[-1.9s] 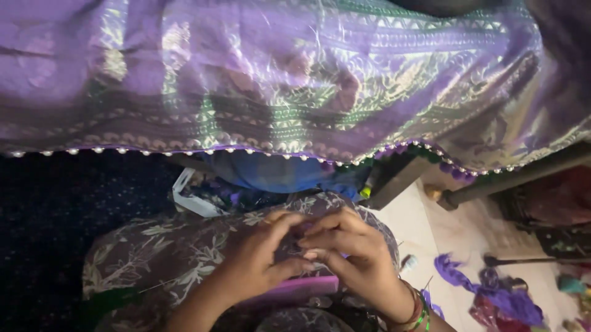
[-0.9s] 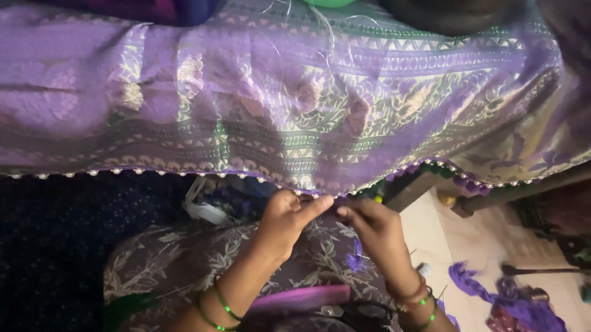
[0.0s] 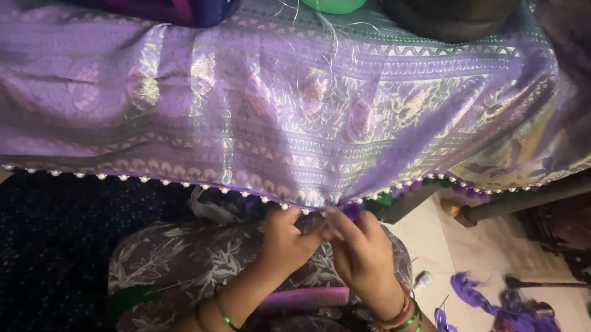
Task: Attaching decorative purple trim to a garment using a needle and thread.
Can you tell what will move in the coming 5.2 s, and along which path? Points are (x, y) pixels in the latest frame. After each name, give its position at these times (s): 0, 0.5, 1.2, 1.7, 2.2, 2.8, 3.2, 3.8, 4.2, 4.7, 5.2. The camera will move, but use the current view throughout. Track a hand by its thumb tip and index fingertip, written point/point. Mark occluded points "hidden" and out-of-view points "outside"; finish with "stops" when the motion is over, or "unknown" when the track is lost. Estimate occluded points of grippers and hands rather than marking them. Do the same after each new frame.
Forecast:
purple brocade saree with beaded edge: (305, 115) (298, 109) (298, 104) (297, 102) (330, 127) (338, 125) (306, 117) (304, 118) (299, 112) (312, 105) (309, 92)
purple silk thread bundle: (345, 214) (336, 205) (365, 170) (390, 182) (327, 257) (320, 223) (325, 216) (322, 231) (328, 220) (320, 207) (318, 222)
pink plastic comb: (301, 298) (301, 298) (301, 298) (301, 298) (301, 298) (301, 298) (301, 298) (301, 298) (301, 298) (298, 306) (385, 207)
left hand: (329, 221)/(320, 211) (323, 199)/(323, 201) (319, 190)/(337, 199) (325, 195)/(336, 203) (328, 222)/(327, 226) (315, 214)/(320, 212) (319, 207)/(322, 205) (322, 219)/(319, 209) (325, 202)/(331, 204) (329, 187)/(340, 197) (331, 188)/(337, 196)
right hand: (338, 229)/(337, 211) (354, 205)/(353, 199) (485, 94)/(477, 96) outside/(553, 143) unknown

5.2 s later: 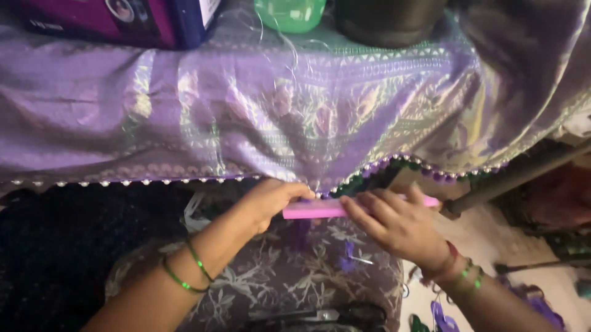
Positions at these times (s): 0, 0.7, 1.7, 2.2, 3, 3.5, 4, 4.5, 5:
purple brocade saree with beaded edge: (282, 115) (286, 125) (283, 128) (280, 122) (282, 120) (282, 124) (282, 124) (279, 123) (276, 118)
purple silk thread bundle: (301, 231) (306, 229) (320, 217) (316, 213) (309, 207) (306, 209) (302, 212) (298, 214) (279, 228)
pink plastic comb: (356, 207) (298, 319) (284, 316) stops
thin silver tying thread: hidden hidden (293, 76) (294, 145) (380, 218) (299, 216) (304, 229) (313, 225) (291, 226)
left hand: (310, 198)/(317, 205) (312, 207)/(320, 216) (309, 209)/(317, 211) (310, 204)/(307, 202) (295, 194)/(302, 195) (305, 211)/(312, 209) (304, 203)/(312, 207) (297, 201)/(303, 205) (292, 200)/(299, 201)
right hand: (359, 229)/(348, 210) (317, 300)/(308, 283) (328, 219)/(329, 222) (285, 150)/(289, 149) (451, 234)/(443, 236) (301, 243)/(290, 219) (305, 250)/(311, 220) (321, 244)/(313, 228) (295, 246)/(296, 224)

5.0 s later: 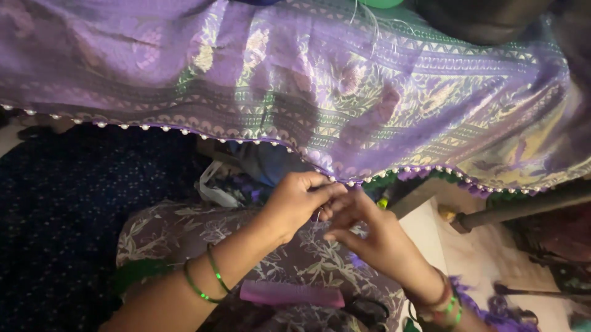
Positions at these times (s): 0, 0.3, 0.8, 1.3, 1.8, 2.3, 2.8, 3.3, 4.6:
purple brocade saree with beaded edge: (337, 100) (347, 102) (339, 100) (350, 99) (342, 102) stops
purple silk thread bundle: (317, 216) (331, 195) (331, 221) (330, 222) (330, 223) (329, 224) (331, 199) hidden (347, 213)
thin silver tying thread: (319, 214) (361, 211) (356, 194) (331, 186) (334, 183) (347, 193) (334, 202) (328, 197) (337, 200)
left hand: (336, 190)/(342, 192) (336, 184)/(340, 188) (348, 206)/(342, 208) (343, 199)/(348, 198) (331, 195)/(329, 184) (335, 202)/(338, 197) (327, 198)/(323, 191) (334, 206)/(331, 199) (332, 187)/(330, 191)
right hand: (335, 239)/(340, 217) (402, 252)/(403, 239) (376, 209)/(363, 196) (349, 198)/(318, 191) (334, 176)/(326, 171) (361, 207)/(359, 197) (372, 224)/(353, 215) (344, 203)/(323, 191) (355, 200)/(352, 200)

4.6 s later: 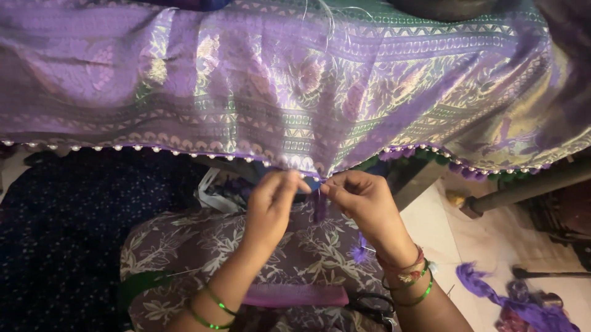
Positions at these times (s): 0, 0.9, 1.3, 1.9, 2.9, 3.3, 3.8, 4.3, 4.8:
purple silk thread bundle: (320, 205) (320, 200) (316, 208) (316, 195) (319, 196) (318, 208) (316, 207) (316, 195) (328, 194)
left hand: (300, 180)/(301, 184) (323, 198)/(321, 193) (319, 199)/(318, 195) (317, 200)/(315, 198) (324, 213)/(322, 203) (312, 194)/(331, 179) (311, 197)/(306, 196) (306, 194)/(304, 195) (321, 198)/(322, 188)
right hand: (327, 190)/(325, 190) (335, 197)/(334, 192) (339, 191)/(334, 178) (331, 200)/(326, 188) (329, 202)/(329, 197) (331, 208)/(331, 202) (344, 209)/(329, 198) (351, 206)/(336, 194) (341, 200)/(343, 190)

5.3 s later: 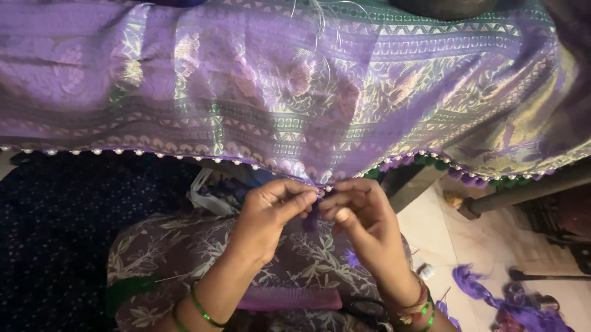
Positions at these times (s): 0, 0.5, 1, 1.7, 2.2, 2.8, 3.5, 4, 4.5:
purple silk thread bundle: (312, 217) (313, 206) (330, 204) (325, 207) (321, 209) (305, 218) (315, 219) (319, 205) (325, 210)
thin silver tying thread: (319, 198) (318, 195) (332, 208) (334, 204) (322, 193) (309, 189) (319, 195) (320, 194) (328, 206)
left hand: (310, 197)/(313, 192) (307, 194)/(307, 194) (321, 208)/(323, 207) (330, 210)/(327, 199) (317, 198)/(314, 193) (307, 195)/(307, 191) (313, 199)/(311, 196) (313, 206)/(313, 197) (317, 210)/(318, 202)
right hand: (338, 210)/(339, 191) (332, 209)/(335, 203) (338, 219)/(340, 210) (342, 208)/(348, 191) (330, 196)/(337, 168) (320, 201)/(315, 184) (330, 205)/(327, 192) (330, 208)/(326, 194) (349, 220)/(352, 205)

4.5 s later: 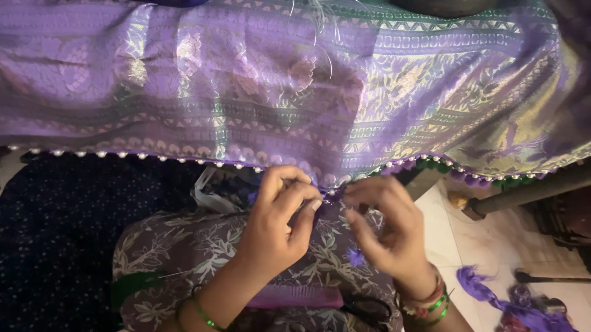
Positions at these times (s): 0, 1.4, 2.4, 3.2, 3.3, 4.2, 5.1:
purple brocade saree with beaded edge: (300, 92) (293, 98) (294, 100) (295, 87) (294, 84) (295, 86) (297, 81)
purple silk thread bundle: (323, 205) (301, 213) (313, 186) (312, 179) (309, 176) (301, 180) (298, 179)
black-handled scissors: (366, 309) (366, 309) (359, 311) (390, 258) (388, 252) (377, 240) (392, 237)
thin silver tying thread: (326, 201) (303, 203) (310, 184) (311, 175) (312, 173) (298, 174) hidden
left hand: (315, 205)/(316, 197) (293, 196)/(287, 199) (302, 196)/(302, 196) (305, 183)/(307, 179) (309, 187)/(311, 182) (287, 179)/(285, 180) (301, 155)/(304, 149)
right hand: (347, 214)/(350, 200) (328, 210)/(330, 210) outside/(356, 310) (400, 306)/(400, 288) (398, 298)/(402, 283) (405, 276)/(401, 267) (406, 279)/(413, 267)

